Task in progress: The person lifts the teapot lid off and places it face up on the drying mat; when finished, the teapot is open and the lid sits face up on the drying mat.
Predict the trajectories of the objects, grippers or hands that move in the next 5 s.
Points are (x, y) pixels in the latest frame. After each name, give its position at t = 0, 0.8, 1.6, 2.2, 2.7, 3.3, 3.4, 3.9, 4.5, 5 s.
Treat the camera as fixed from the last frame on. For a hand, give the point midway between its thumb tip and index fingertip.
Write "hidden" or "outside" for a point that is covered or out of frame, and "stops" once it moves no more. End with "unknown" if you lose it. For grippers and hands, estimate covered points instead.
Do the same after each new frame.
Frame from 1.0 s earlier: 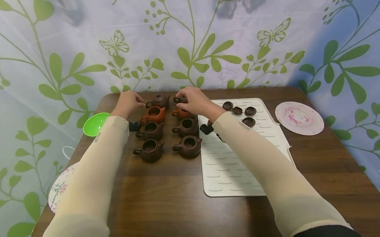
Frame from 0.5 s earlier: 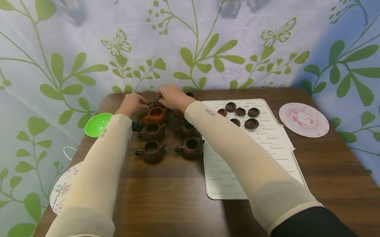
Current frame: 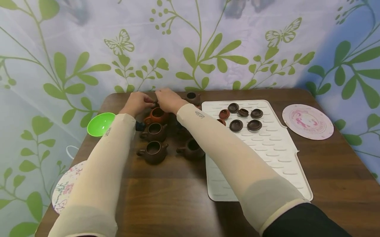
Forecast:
dark brown clay teapot lid: (162, 98) (161, 97) (161, 96) (162, 94) (164, 92) (168, 93) (173, 93) (180, 99) (209, 107) (230, 124)
right hand: (159, 100) (163, 98) (163, 97) (164, 94) (165, 89) (169, 91) (170, 93) (178, 100) (208, 109) (229, 127)

